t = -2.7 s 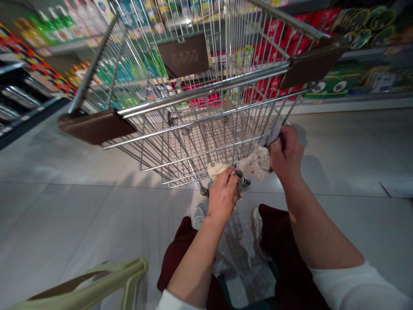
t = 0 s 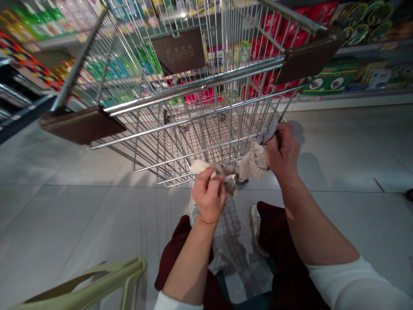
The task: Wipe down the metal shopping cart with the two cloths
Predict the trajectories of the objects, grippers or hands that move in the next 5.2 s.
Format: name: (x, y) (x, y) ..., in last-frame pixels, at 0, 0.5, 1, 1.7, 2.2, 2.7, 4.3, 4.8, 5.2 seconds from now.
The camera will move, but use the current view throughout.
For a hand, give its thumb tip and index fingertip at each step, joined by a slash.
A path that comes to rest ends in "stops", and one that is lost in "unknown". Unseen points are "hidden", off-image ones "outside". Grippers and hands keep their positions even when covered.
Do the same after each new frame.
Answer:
metal shopping cart: (196, 96) (197, 97) (194, 97) (194, 96) (193, 96) (195, 95) (191, 98) (195, 91) (198, 86)
cream spotted cloth: (213, 173) (200, 174) (206, 178) (191, 180) (184, 179) (194, 181) (194, 182) hidden hidden
grey fluffy cloth: (257, 157) (257, 156) (256, 157) (254, 159) (254, 159) (257, 158) (246, 172) (133, 184) (153, 182)
left hand: (216, 179)/(222, 176) (211, 180)/(217, 174) (205, 178)/(212, 175) (202, 183)/(208, 179) (197, 184)/(202, 180) (178, 175)/(181, 171) (178, 169)/(175, 167) unknown
right hand: (271, 136)/(268, 131) (271, 137)/(269, 131) (270, 137)/(268, 131) (270, 137)/(268, 132) (270, 137)/(267, 132) (269, 138)/(267, 133) (269, 148)/(269, 148) (137, 159)/(125, 169) (173, 160)/(163, 159)

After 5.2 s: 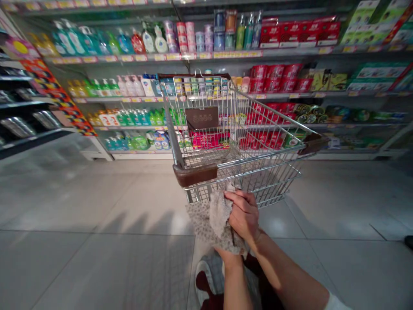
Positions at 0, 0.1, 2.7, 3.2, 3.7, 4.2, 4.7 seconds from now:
metal shopping cart: (232, 145) (234, 147) (221, 148) (227, 147) (240, 146) (242, 145) (240, 148)
cream spotted cloth: hidden hidden (240, 229) (242, 226) (241, 224) (240, 246) (245, 245)
grey fluffy cloth: (216, 220) (231, 211) hidden hidden (297, 182) (270, 193) (275, 213)
left hand: (226, 219)/(223, 212) (225, 214)/(217, 209) (224, 205)/(213, 208) (225, 206)/(216, 207) (229, 211)/(221, 207) (240, 220)/(228, 211) (254, 223)/(243, 207)
right hand: (231, 201)/(227, 200) (248, 188)/(244, 189) unknown

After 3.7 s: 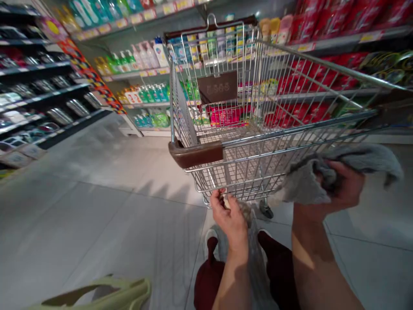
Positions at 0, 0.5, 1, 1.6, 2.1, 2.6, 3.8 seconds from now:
metal shopping cart: (252, 121) (253, 120) (248, 123) (253, 121) (260, 118) (270, 119) (278, 118)
cream spotted cloth: (239, 210) (234, 231) (239, 231) (227, 220) (238, 203) (241, 188) (263, 207)
grey fluffy cloth: (323, 175) (275, 185) (279, 209) (293, 209) (308, 207) (366, 195) (344, 183)
left hand: (228, 195)/(220, 190) (239, 206)/(227, 195) (255, 212)/(244, 193) (198, 204)/(196, 203) (227, 190)/(223, 183) (244, 196)/(232, 181) (250, 197)/(247, 195)
right hand: (309, 174)/(317, 159) (267, 189)/(264, 173) (275, 200)/(265, 197) (283, 199)/(274, 195) (297, 202)/(287, 198) (393, 175)/(398, 150) (367, 166)/(349, 167)

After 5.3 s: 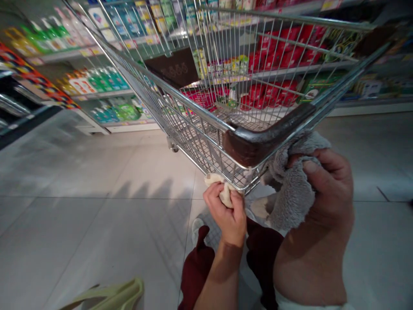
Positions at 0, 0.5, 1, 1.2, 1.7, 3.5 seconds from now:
cream spotted cloth: (223, 189) (235, 205) (224, 195) (219, 191) (201, 165) hidden
left hand: (232, 193)/(226, 188) (230, 198)/(222, 197) unknown

